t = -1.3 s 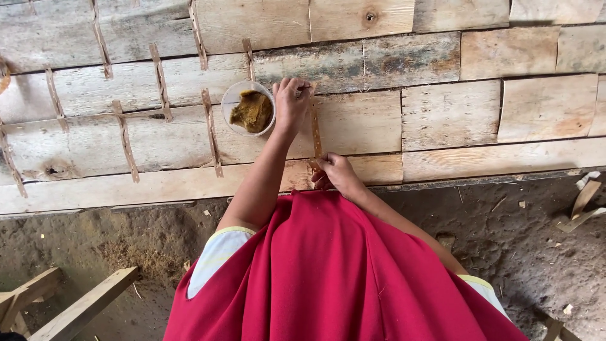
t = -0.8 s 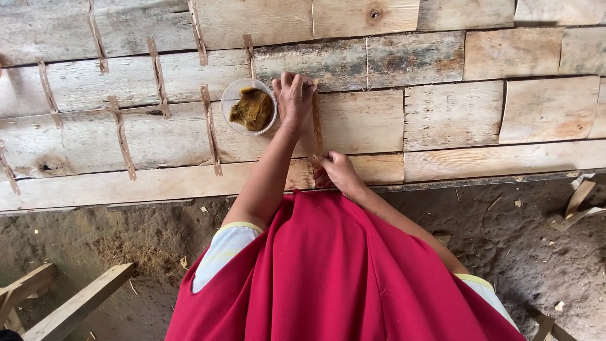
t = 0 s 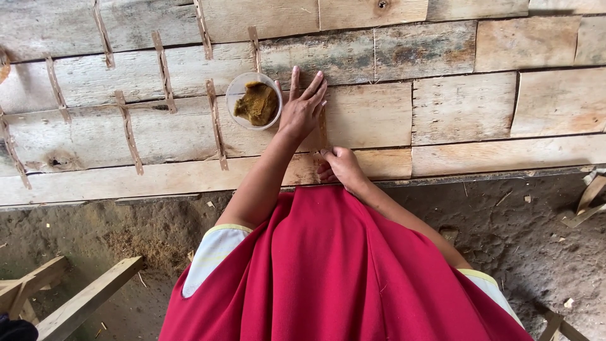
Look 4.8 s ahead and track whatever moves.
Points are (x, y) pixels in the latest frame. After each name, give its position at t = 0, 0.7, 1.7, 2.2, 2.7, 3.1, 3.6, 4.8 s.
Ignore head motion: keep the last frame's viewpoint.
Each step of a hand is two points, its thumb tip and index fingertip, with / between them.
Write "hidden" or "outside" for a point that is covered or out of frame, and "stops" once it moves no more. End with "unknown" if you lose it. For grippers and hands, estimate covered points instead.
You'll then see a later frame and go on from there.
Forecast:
brown paper tape strip: (324, 125) (325, 122) (324, 117) (324, 113) (325, 114) (317, 109) stops
small wad of brown tape: (323, 169) (324, 167) hidden hidden hidden (360, 98) (353, 57) (320, 135)
left hand: (325, 103)/(328, 82) (330, 116)/(331, 100) (330, 139)/(327, 100) (328, 143)/(336, 113) (332, 153)/(337, 116) (336, 159)/(326, 105) (341, 159)/(337, 108) (296, 127)/(291, 96)
right hand: (322, 152)/(320, 157) (324, 151)/(322, 155) (324, 158)/(324, 167) (325, 158)/(323, 167) (327, 159)/(325, 170) (341, 110)/(359, 102) (324, 72)/(351, 60) (306, 151)/(315, 134)

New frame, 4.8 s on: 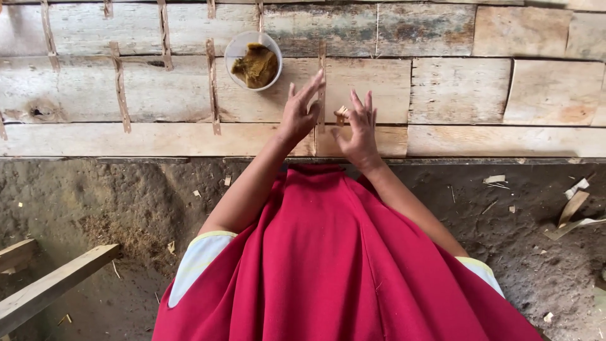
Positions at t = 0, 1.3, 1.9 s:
small wad of brown tape: (342, 115) (330, 130) (328, 133)
left hand: (318, 105)/(320, 71) (305, 142)/(314, 122) (321, 151)/(317, 120)
right hand: (327, 129)/(337, 114) (328, 138)/(333, 134) (330, 140)/(333, 136)

